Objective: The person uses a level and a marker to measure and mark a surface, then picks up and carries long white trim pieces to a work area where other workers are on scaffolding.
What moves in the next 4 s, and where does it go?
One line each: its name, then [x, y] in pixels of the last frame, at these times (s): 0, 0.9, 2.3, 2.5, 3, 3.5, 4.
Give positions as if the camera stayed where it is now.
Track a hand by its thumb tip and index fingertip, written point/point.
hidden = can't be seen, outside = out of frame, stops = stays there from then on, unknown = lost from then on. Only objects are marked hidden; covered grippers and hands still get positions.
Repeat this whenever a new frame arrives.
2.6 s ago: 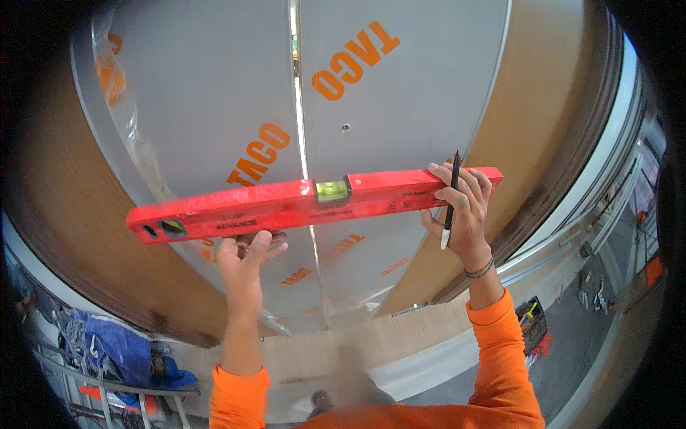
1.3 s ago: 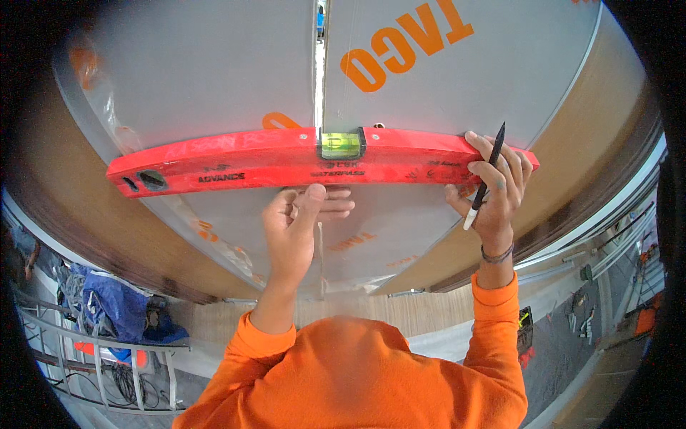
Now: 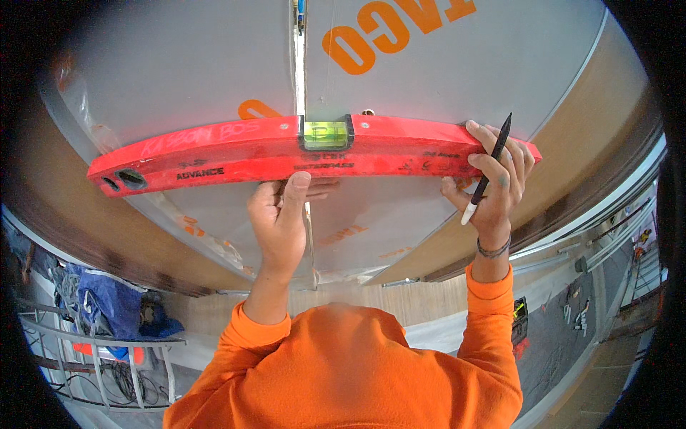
red spirit level: [324, 148] [325, 147] [321, 132] stops
left hand: [301, 174]/[310, 169] [300, 173]/[310, 166] [299, 155]/[309, 154] stops

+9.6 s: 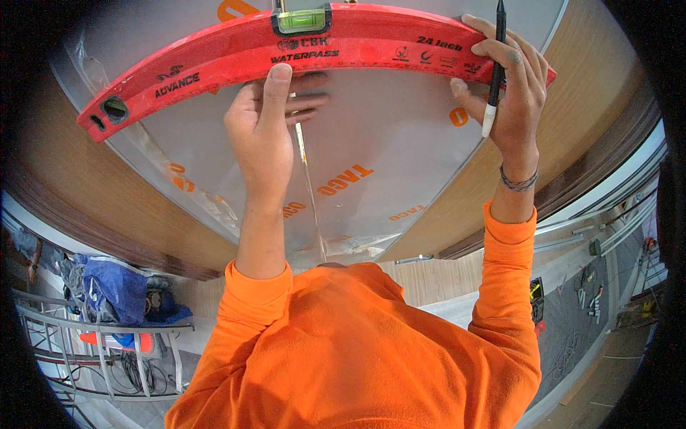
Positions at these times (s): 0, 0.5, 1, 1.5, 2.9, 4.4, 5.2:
left hand: [279, 62]/[297, 69] [280, 64]/[298, 71] [278, 62]/[301, 70] [275, 62]/[314, 69] stops

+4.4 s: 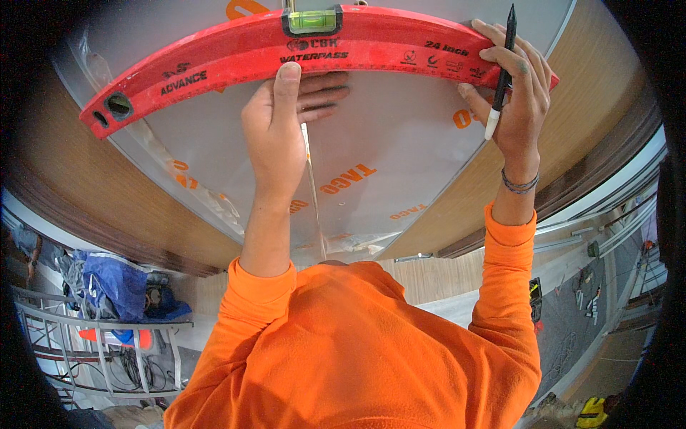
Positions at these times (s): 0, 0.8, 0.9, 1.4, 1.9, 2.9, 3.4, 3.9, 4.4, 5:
red spirit level: [313, 39] [313, 40] [314, 41] [318, 44] [328, 49] [338, 49] [337, 47] [341, 44] [336, 40] [339, 48]
black marker with white end: [505, 73] [505, 73] [506, 74] [522, 106] [448, 3] outside outside outside outside [521, 11]
left hand: [284, 61]/[323, 68] [286, 62]/[322, 70] [287, 61]/[322, 70] [291, 62]/[324, 72] [299, 69]/[330, 78] [311, 73]/[338, 81] [311, 72]/[340, 83] [314, 70]/[342, 84] [313, 69]/[344, 83] [308, 68]/[340, 78]
right hand: [463, 77]/[483, 54] [460, 77]/[484, 51] [455, 81]/[484, 52] [543, 121]/[517, 42] [426, 14]/outside [352, 3]/outside [312, 7]/outside outside [283, 3]/outside outside

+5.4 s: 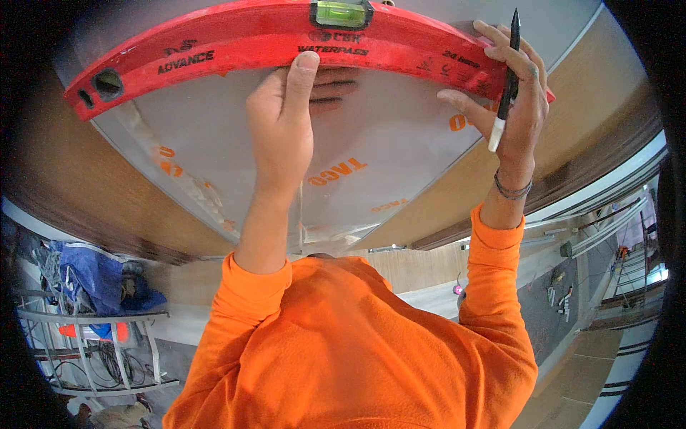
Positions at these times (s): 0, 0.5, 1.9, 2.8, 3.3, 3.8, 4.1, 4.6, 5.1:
red spirit level: [338, 33] [324, 30] [369, 343] [395, 428] outside [512, 364] [521, 327] [503, 290] [501, 289]
black marker with white end: [509, 82] [502, 83] [397, 375] [425, 428] outside [500, 387] [518, 364] [497, 356] [493, 352]
left hand: [304, 53]/[335, 62] [301, 50]/[332, 61] [365, 356]/[365, 341] [364, 395]/[358, 386] [437, 421]/[434, 413] [504, 377]/[496, 371] [514, 340]/[508, 330] [493, 297]/[494, 285] [491, 295]/[495, 284]
right hand: [447, 85]/[487, 48] [456, 83]/[486, 57] [373, 376]/[391, 369] outside outside [501, 384]/[498, 384] [519, 362]/[516, 361] [496, 356]/[494, 355] [494, 352]/[491, 352]

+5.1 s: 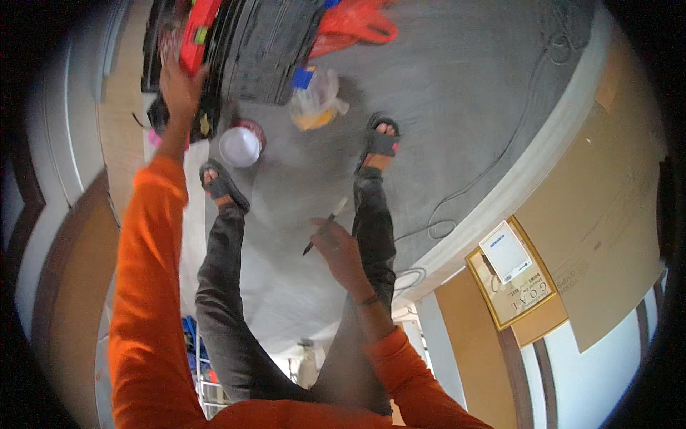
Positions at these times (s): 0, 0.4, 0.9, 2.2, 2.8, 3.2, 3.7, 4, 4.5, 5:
red spirit level: [197, 38] [183, 14] stops
black marker with white end: [326, 225] [451, 328] hidden hidden hidden hidden hidden hidden hidden hidden
left hand: [209, 64]/[180, 47] [469, 319]/[463, 300] unknown
right hand: [314, 241]/[317, 233] [443, 351]/[427, 328] unknown

